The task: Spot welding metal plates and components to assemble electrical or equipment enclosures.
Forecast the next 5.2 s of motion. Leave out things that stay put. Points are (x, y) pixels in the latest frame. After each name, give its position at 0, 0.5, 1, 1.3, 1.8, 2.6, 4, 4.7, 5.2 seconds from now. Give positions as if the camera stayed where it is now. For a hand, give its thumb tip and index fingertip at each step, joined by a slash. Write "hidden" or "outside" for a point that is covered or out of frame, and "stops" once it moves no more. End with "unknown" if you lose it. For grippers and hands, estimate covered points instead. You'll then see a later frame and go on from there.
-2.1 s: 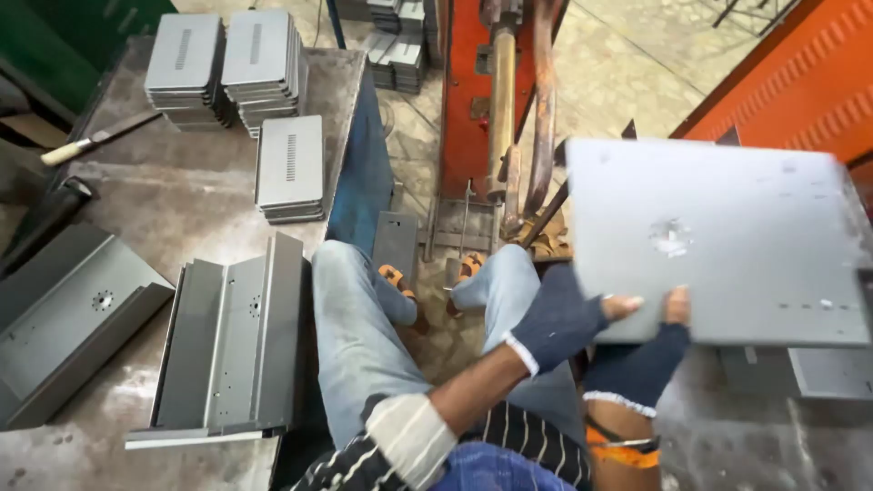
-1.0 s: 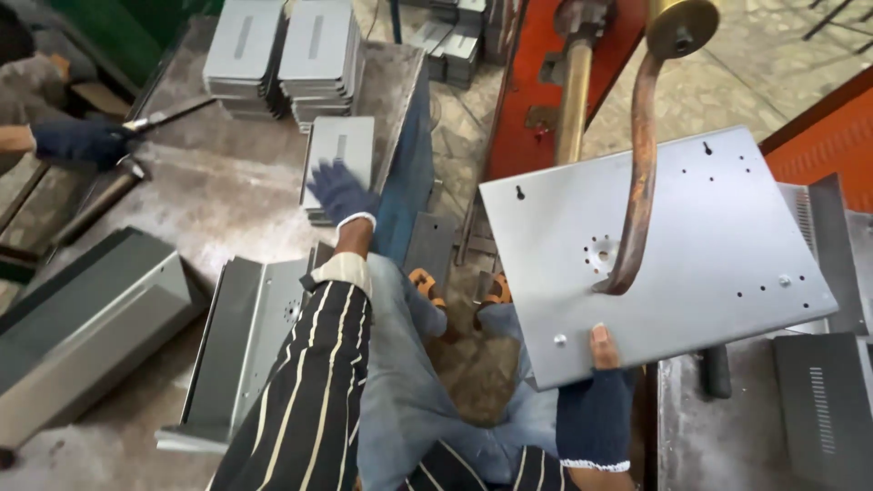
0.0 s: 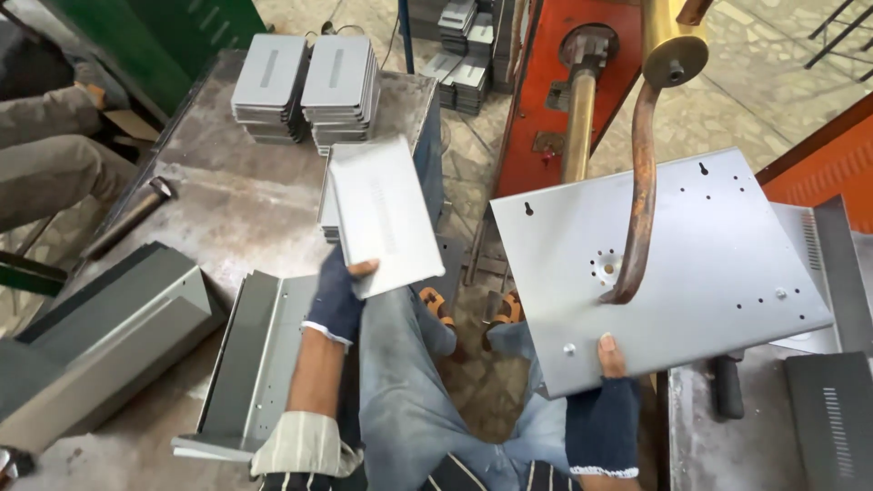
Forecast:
grey sheet-metal enclosure body: (655, 270) (655, 275) (656, 270) (654, 272) (650, 276) (700, 237) (721, 211) (706, 253) (687, 259)
small vented metal end plate: (383, 215) (420, 291) (497, 309) (505, 314) (513, 320) (569, 261) (586, 227) (580, 328) (653, 370)
left hand: (368, 258)/(367, 231) (394, 278)/(433, 263) (470, 279)/(497, 296) (478, 277)/(508, 289) (494, 281)/(521, 274) (597, 362)/(543, 261) (605, 323)/(559, 233) (538, 286)/(511, 242) (559, 297)/(571, 254)
right hand: (607, 373)/(605, 353) (614, 343)/(615, 323) (603, 360)/(605, 337) (615, 349)/(607, 331) (606, 362)/(604, 340) (664, 310)/(651, 294) (672, 276)/(669, 254) (684, 348)/(673, 319) (750, 332)/(741, 294)

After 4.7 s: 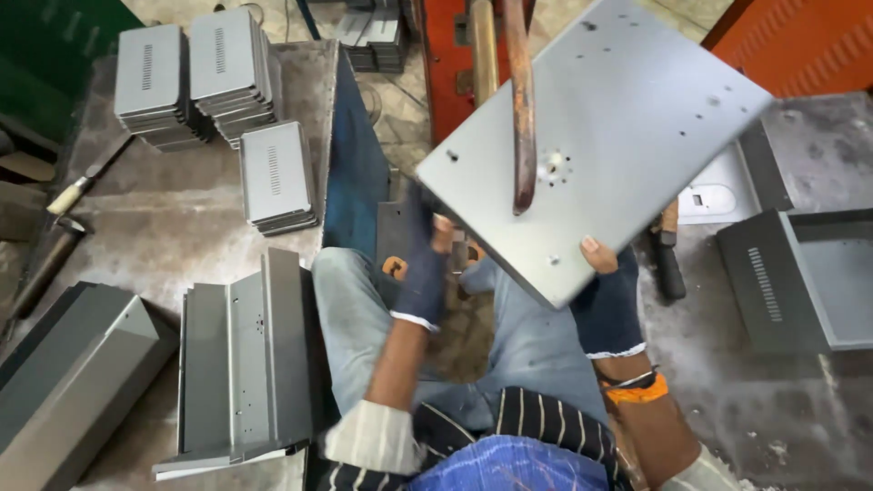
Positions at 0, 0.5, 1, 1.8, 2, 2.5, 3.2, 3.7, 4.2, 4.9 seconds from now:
grey sheet-metal enclosure body: (593, 147) (569, 156) (593, 117) (588, 121) (592, 106) (595, 104) (545, 111) (512, 114) (461, 111) (576, 148)
small vented metal end plate: (484, 248) (544, 268) (573, 242) (572, 243) (584, 230) (599, 231) (539, 237) (504, 237) (444, 229) (525, 249)
left hand: (453, 221)/(422, 185) (445, 221)/(460, 178) (472, 204)/(488, 176) (467, 207)/(482, 182) (481, 202)/(493, 173) (529, 222)/(508, 181) (469, 227)/(445, 183) (423, 225)/(405, 195) (370, 214)/(362, 196) (500, 231)/(486, 170)
right hand: (587, 242)/(578, 218) (643, 211)/(637, 179) (671, 184)/(639, 177) (662, 186)/(632, 174) (680, 176)/(650, 161) (684, 148)/(643, 128) (639, 168)/(623, 162) (585, 164)/(554, 150) (549, 173)/(527, 170) (622, 189)/(601, 188)

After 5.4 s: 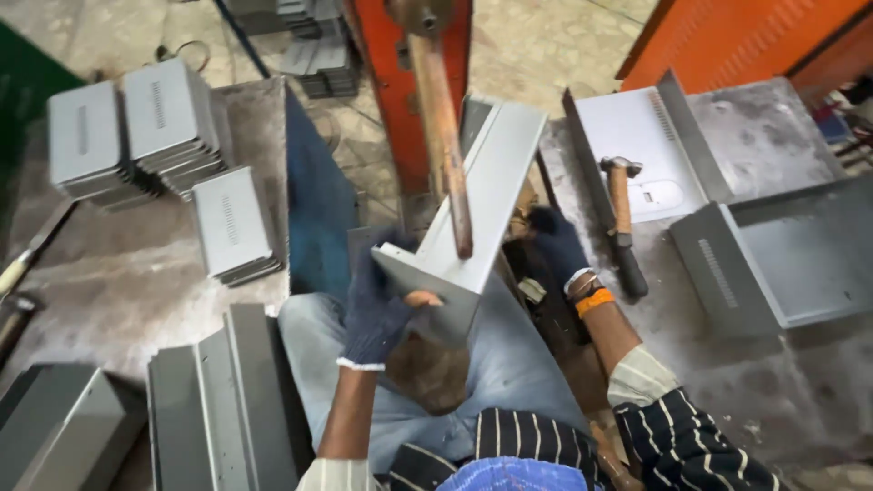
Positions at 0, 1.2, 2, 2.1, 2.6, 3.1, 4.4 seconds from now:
grey sheet-metal enclosure body: (477, 198) (473, 215) (472, 221) (473, 222) (478, 220) (478, 215) (526, 237)
small vented metal end plate: (427, 293) (435, 316) (446, 324) (447, 324) (447, 323) (446, 319) (423, 265)
wooden-handled ball-peen hammer: (622, 221) (494, 390) (563, 340) (561, 322) (544, 351) (541, 364) (588, 290)
left hand: (442, 296)/(391, 235) (449, 309)/(407, 285) (451, 310)/(408, 286) (451, 311)/(408, 286) (449, 309)/(404, 283) (447, 307)/(404, 279) (431, 259)/(405, 195)
right hand: (541, 225)/(538, 208) (483, 403)/(490, 374) (536, 352)/(541, 322) (543, 339)/(549, 311) (540, 319)/(527, 309) (536, 297)/(526, 298) (489, 190)/(513, 207)

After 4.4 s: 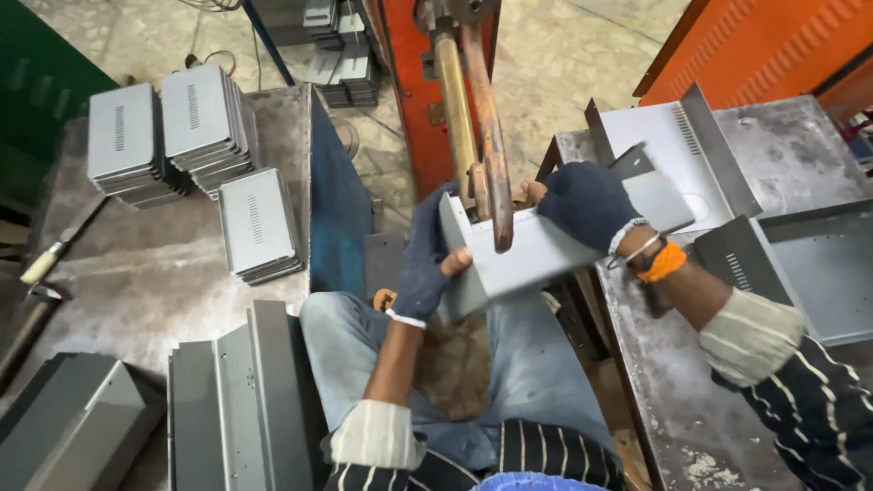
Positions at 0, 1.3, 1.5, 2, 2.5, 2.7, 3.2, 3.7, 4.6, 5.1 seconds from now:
grey sheet-metal enclosure body: (566, 235) (616, 208) (615, 205) (612, 206) (592, 182) (596, 194) (611, 233) (481, 312) (380, 222) (373, 209)
small vented metal end plate: (460, 259) (484, 256) (482, 257) (480, 255) (469, 235) (470, 245) (468, 276) (483, 272) (513, 262) (507, 249)
left hand: (472, 252)/(445, 189) (489, 262)/(470, 196) (487, 262)/(467, 198) (486, 253)/(465, 194) (437, 205)/(459, 179) (413, 192)/(464, 180) (402, 227)/(457, 207) (394, 311)/(398, 291) (446, 193)/(424, 202) (432, 177)/(411, 189)
right hand: (529, 187)/(550, 206) (553, 171)/(585, 191) (551, 173)/(586, 193) (547, 169)/(583, 189) (533, 153)/(567, 170) (535, 156)/(571, 175) (535, 206)/(574, 224) (569, 248)/(570, 281) (513, 276)/(520, 197) (498, 261)/(509, 198)

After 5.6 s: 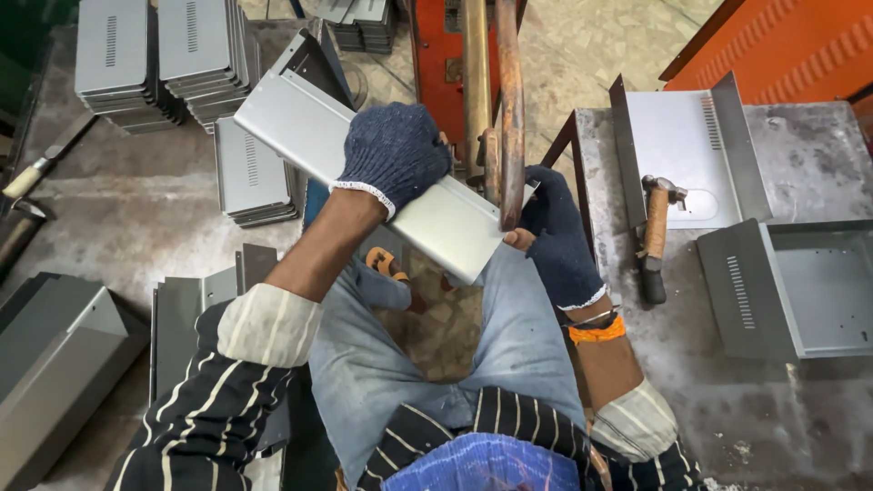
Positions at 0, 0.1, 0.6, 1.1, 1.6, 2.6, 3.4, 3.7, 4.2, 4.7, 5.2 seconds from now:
grey sheet-metal enclosure body: (375, 166) (376, 167) (377, 173) (386, 158) (395, 155) (444, 305) outside outside (792, 241) stops
small vented metal end plate: (507, 232) (509, 230) (507, 229) (516, 215) (524, 206) (593, 325) outside hidden hidden hidden hidden
grey sheet-metal enclosure body: (216, 341) (216, 341) (216, 341) (216, 341) (216, 341) (216, 341) (216, 341) (216, 341) (216, 341) (223, 356) (249, 315)
left hand: (442, 144)/(423, 149) (441, 146)/(423, 149) (440, 145)/(419, 151) (450, 134)/(431, 135) (458, 125)/(440, 127) (515, 262)/(481, 279) (766, 420)/(747, 405) (714, 360)/(691, 353) (397, 269)/(398, 249) (269, 310)/(239, 299) (333, 303)/(303, 257)
right hand: (502, 241)/(521, 177) (502, 240)/(519, 179) (504, 237)/(515, 180) (523, 195)/(523, 165) (534, 184)/(531, 159) (627, 266)/(576, 255) outside outside (414, 314)/(415, 305) (364, 336)/(375, 317) (353, 341)/(321, 253)

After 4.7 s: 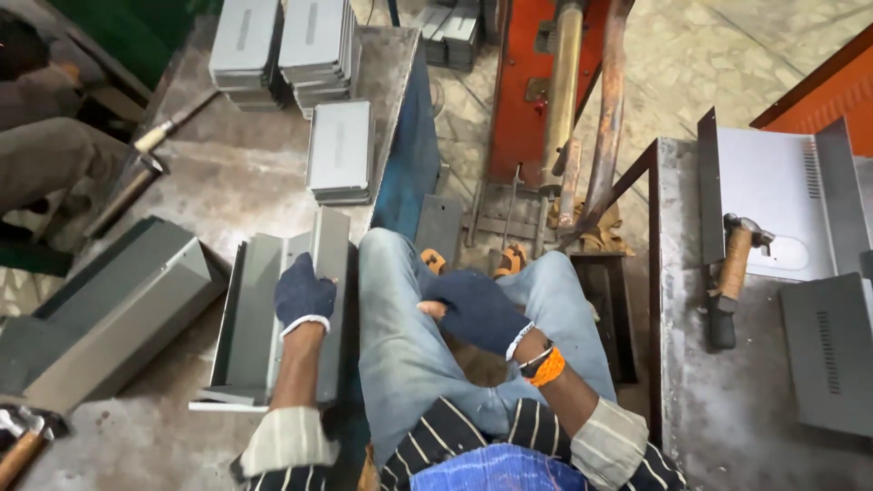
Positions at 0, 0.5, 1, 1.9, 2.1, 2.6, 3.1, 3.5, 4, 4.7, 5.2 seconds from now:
grey sheet-metal enclosure body: (284, 314) (329, 266) (688, 132) (656, 200) (656, 200) (654, 203) (654, 205) (649, 205) (651, 200) (693, 159) (696, 140)
small vented metal end plate: (340, 145) (340, 145) (340, 145) (340, 145) (338, 140) (394, 126) (439, 219) (492, 239) (497, 233) (521, 178) (536, 169)
left hand: (332, 278)/(309, 263) (408, 262)/(391, 214) (563, 291)/(529, 254) (458, 184)/(448, 176) (393, 170)/(361, 129) (381, 143)/(378, 144) (444, 223)/(474, 222) (475, 240)/(498, 274) (484, 229)/(517, 239) (565, 276)/(519, 179) (580, 255)/(532, 157)
right hand: (420, 311)/(431, 297) (414, 306)/(405, 215) (655, 294)/(674, 291) (597, 274)/(604, 253) (599, 271)/(607, 254) (595, 281)/(599, 265) (603, 278)/(598, 263) (604, 274)/(600, 257) (581, 300)/(593, 271) (637, 214)/(656, 193) (647, 202)/(653, 183)

